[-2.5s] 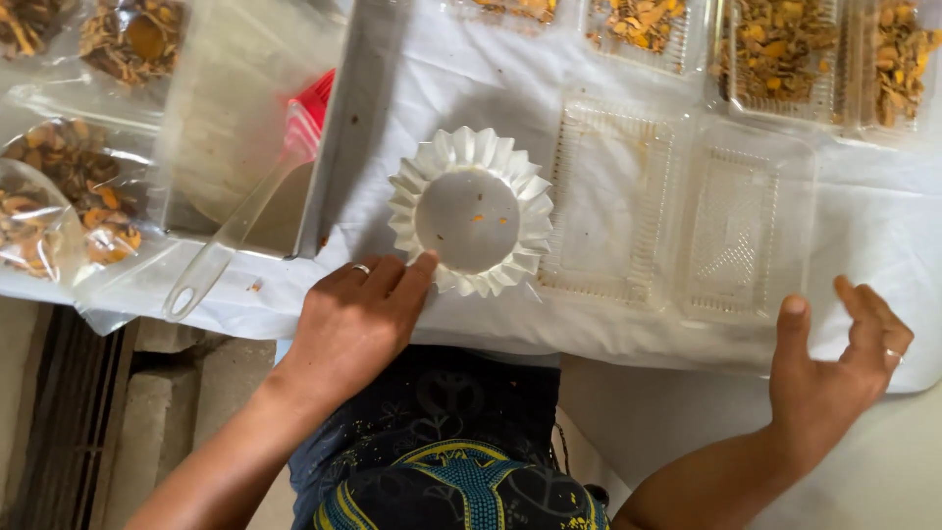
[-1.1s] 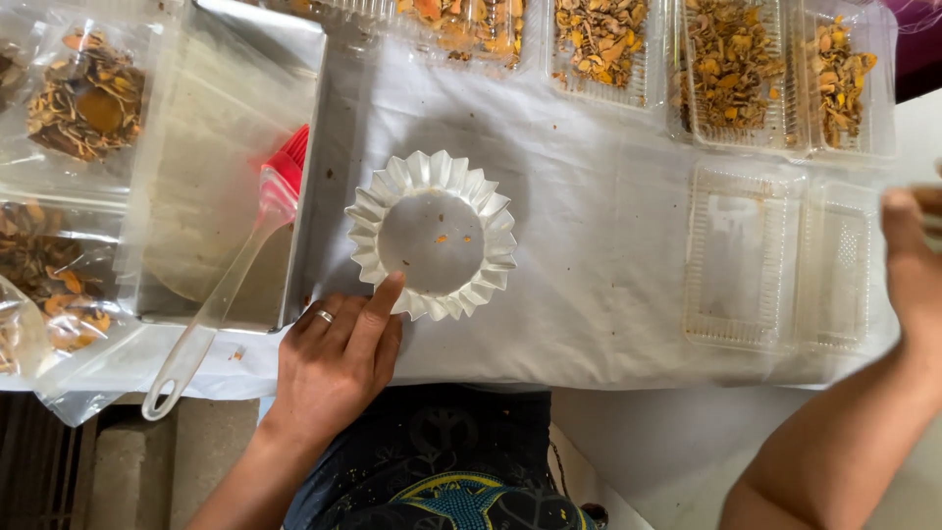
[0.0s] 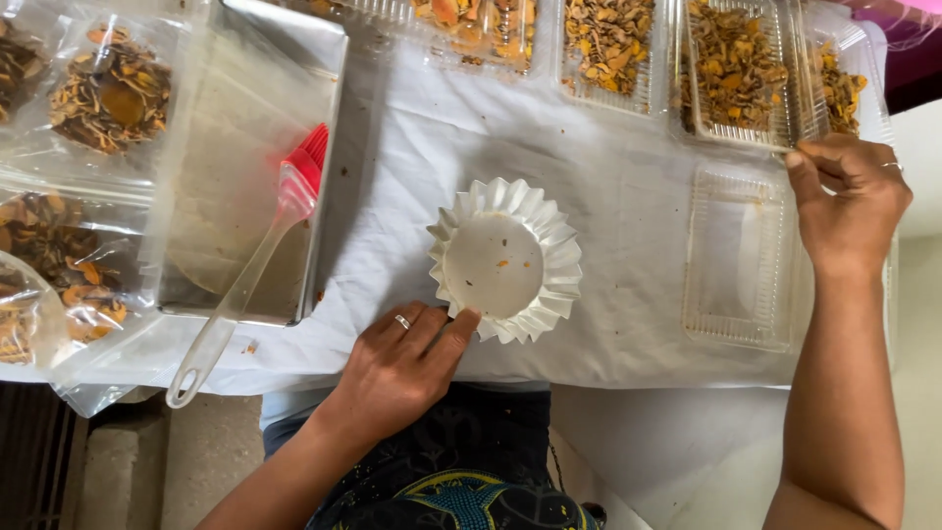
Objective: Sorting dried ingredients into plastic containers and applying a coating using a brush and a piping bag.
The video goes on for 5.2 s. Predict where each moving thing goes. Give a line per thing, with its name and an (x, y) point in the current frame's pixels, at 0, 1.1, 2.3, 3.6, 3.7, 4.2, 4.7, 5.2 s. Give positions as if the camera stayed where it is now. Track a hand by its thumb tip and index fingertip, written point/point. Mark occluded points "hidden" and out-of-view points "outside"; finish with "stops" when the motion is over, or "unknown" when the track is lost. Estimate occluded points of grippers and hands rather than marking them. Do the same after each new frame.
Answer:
fluted metal mold: (503, 261) (477, 322) (561, 317) (725, 244) (723, 241) stops
clear clamshell container of dried slices: (787, 81) (718, 157) (484, 242) stops
left hand: (449, 326)/(473, 311) (422, 412)/(426, 388) (497, 405)/(512, 378) (477, 378)/(484, 349) (461, 385)/(475, 351) (419, 395)/(439, 361) (442, 374)/(442, 348) (266, 358)/(154, 330)
right hand: (790, 156)/(804, 145) (700, 261)/(713, 259) (643, 401)/(671, 321) (780, 275)/(796, 250) (782, 271)/(802, 250) (802, 282)/(798, 311) (635, 281)/(649, 252) (579, 264)/(593, 241)

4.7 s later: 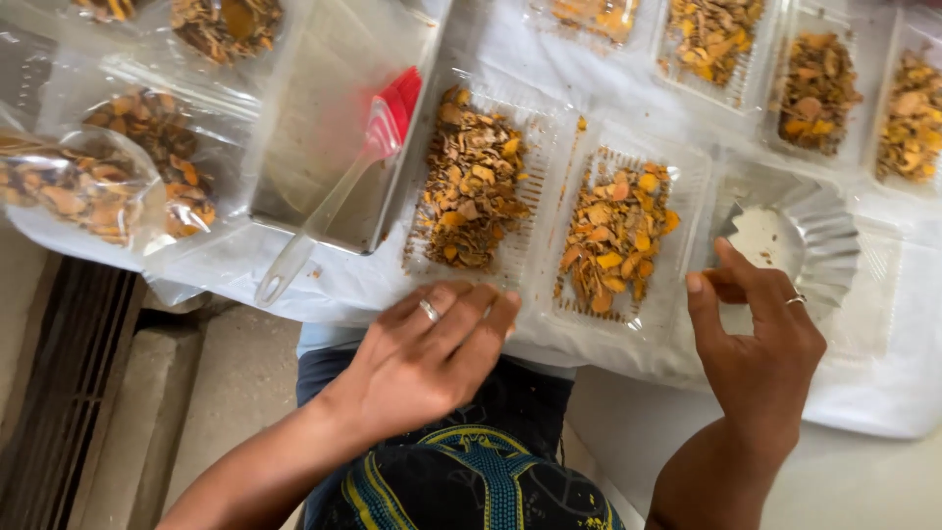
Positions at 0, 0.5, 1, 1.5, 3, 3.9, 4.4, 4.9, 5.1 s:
red silicone brush with clear handle: (343, 187) (343, 187) (354, 221) (596, 318) (546, 301) (542, 309) (520, 299) (548, 324) (543, 314)
dark dried slice: hidden hidden (645, 222) (680, 234) (758, 230) hidden hidden hidden hidden
tan-orange dried slice: hidden hidden hidden hidden (645, 228) (751, 226) stops
orange dried slice: hidden hidden hidden hidden hidden hidden (633, 225) (669, 211) (673, 222)
left hand: (509, 322)/(513, 297) (337, 280)/(246, 233) (384, 236)/(350, 184) (569, 388)/(578, 336) (540, 342)/(541, 313) (540, 344)/(539, 319) (512, 338)/(511, 312) (555, 345)/(550, 334) (540, 343)/(538, 329)
right hand: (701, 274)/(723, 246) (641, 249)/(660, 228) (655, 237)/(660, 228) (677, 242)/(682, 238) (665, 239)/(661, 238) (789, 253)/(800, 249) (632, 226)/(635, 239) (678, 221)/(673, 223) (679, 233)/(690, 228)

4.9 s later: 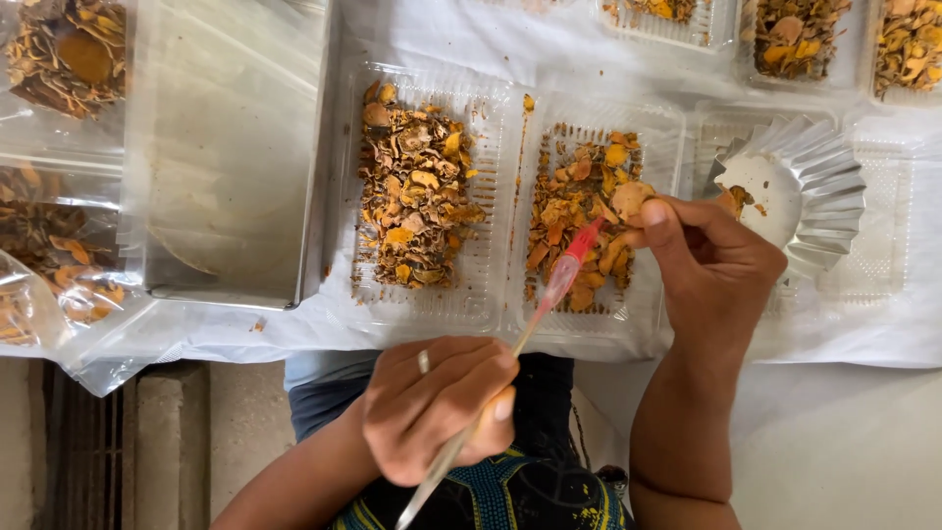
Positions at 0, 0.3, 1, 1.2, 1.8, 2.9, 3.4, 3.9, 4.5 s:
red silicone brush with clear handle: (512, 358) (506, 347) (476, 305) (443, 306) (442, 314) (469, 339) (471, 357) (520, 373) (454, 342)
orange dried slice: (633, 202) (639, 212) (636, 254) (772, 212) (750, 217) hidden hidden hidden hidden
oval dried slice: hidden hidden hidden hidden hidden hidden (589, 271) (598, 235) (753, 253)
left hand: (511, 400)/(510, 378) (494, 402)/(494, 376) (463, 335)/(465, 313) (420, 348)/(417, 308) (442, 347)/(433, 325) (459, 381)/(452, 357) (455, 401)/(454, 378) (508, 417)/(503, 388) (442, 399)/(433, 367)
right hand: (648, 206)/(644, 206) (653, 216)/(663, 210) (683, 254)/(691, 268) (803, 209)/(804, 200) (578, 258)/(580, 244) (758, 217)/(777, 205) (606, 268)/(608, 260) (639, 238)/(650, 230) (769, 201)/(795, 185)

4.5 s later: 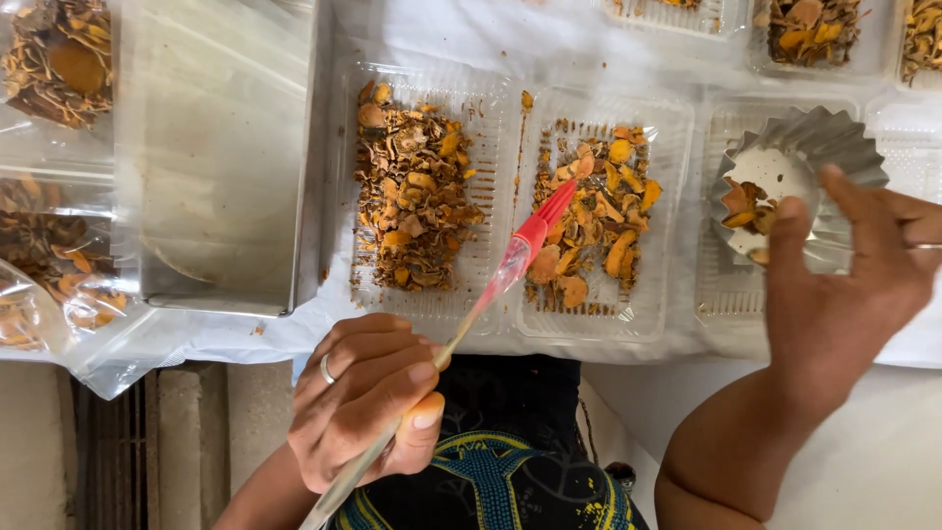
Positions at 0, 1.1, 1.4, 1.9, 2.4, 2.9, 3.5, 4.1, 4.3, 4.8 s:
red silicone brush with clear handle: (446, 350) (480, 323) (439, 327) (449, 329) (494, 340) (452, 322) (450, 303) (454, 300) (441, 295) (500, 271)
round orange-brown dried slice: hidden (646, 227) (803, 219) (762, 200) (762, 200) (762, 200) hidden hidden hidden hidden
orange dried slice: hidden hidden hidden hidden hidden hidden (577, 200) (699, 159) (792, 198) hidden
left hand: (433, 408)/(425, 376) (480, 354)/(475, 344) (412, 382)/(405, 351) (434, 377)/(425, 353) (472, 388)/(465, 366) (438, 372)/(432, 340) (443, 354)/(434, 317) (453, 348)/(438, 324) (439, 334)/(430, 303) (539, 293)/(526, 253)
right hand: (782, 196)/(811, 178) (657, 239)/(665, 241) (852, 232)/(814, 237) (588, 223)/(598, 221) (620, 246)/(628, 222) (782, 190)/(812, 184) (580, 209)/(585, 201) (707, 170)/(719, 164) (801, 206)/(802, 198) (606, 229)/(627, 133)

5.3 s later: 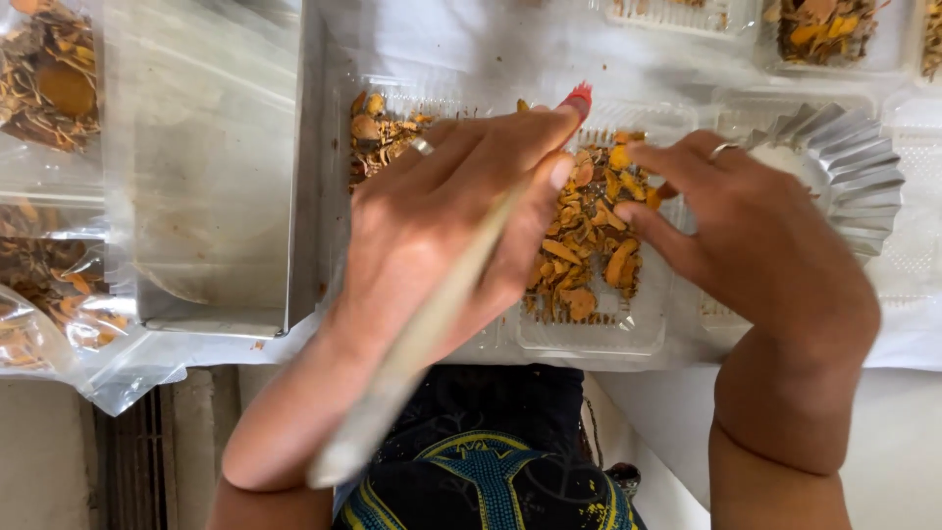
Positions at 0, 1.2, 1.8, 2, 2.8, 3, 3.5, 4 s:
red silicone brush with clear handle: (474, 262) (474, 173) (516, 159) (494, 151) (482, 153) (498, 179) (507, 151) (466, 168)
pinch of dried slices: hidden (676, 158) (782, 204) hidden hidden hidden hidden hidden
pinch of dried slices: hidden hidden hidden hidden (676, 167) (662, 172) (762, 198) hidden
left hand: (554, 164)/(567, 125) (582, 165)/(593, 150) (569, 157)/(578, 143) (563, 147)/(578, 123) (572, 156)/(570, 146) (584, 181)/(589, 167) (564, 162)/(556, 166) (545, 130)/(546, 102)
right hand: (626, 212)/(631, 146) (671, 166)/(685, 138) (805, 203)/(812, 182) (757, 187)/(775, 180) (678, 190)/(696, 155) (662, 200)/(676, 166) (731, 209)/(758, 170) (592, 177)/(603, 177)

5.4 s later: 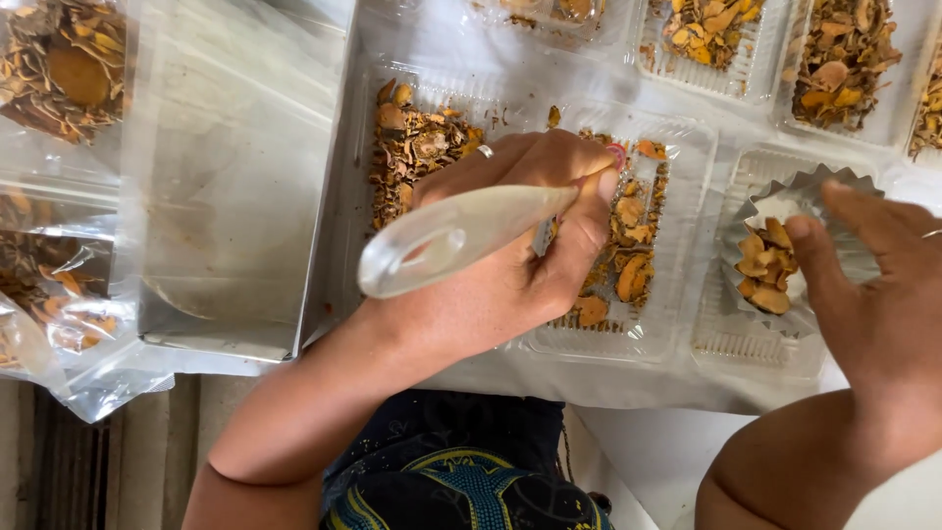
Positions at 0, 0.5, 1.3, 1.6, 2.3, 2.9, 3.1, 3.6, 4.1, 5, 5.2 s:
red silicone brush with clear handle: (530, 206) (531, 229) (528, 245) (541, 226) (460, 191) (473, 204) (458, 220) (564, 209) (538, 203) (625, 280) (625, 301)
bunch of dried slices: hidden hidden (726, 192) (713, 216) (750, 234) (785, 252) hidden hidden hidden hidden hidden
bunch of dried slices: hidden hidden hidden hidden hidden hidden (634, 218) (698, 223) (777, 233) hidden hidden
left hand: (593, 185)/(607, 155) (611, 187)/(617, 170) (634, 229)/(643, 230) (618, 229)/(608, 220) (594, 177)/(604, 175) (598, 174)/(607, 153) (617, 195)/(627, 207) (617, 227)/(618, 210) (602, 210)/(608, 205) (622, 261)/(628, 271) (647, 280)/(633, 275)
right hand: (789, 213)/(820, 186) (609, 239)/(607, 225) (717, 215)/(713, 183) (720, 224)/(716, 202) (693, 240)/(721, 201) (595, 227)/(599, 211) (639, 228)/(637, 197) (695, 223)/(695, 198) (801, 248)/(850, 205) (683, 229)/(696, 230) (693, 240)/(706, 243)

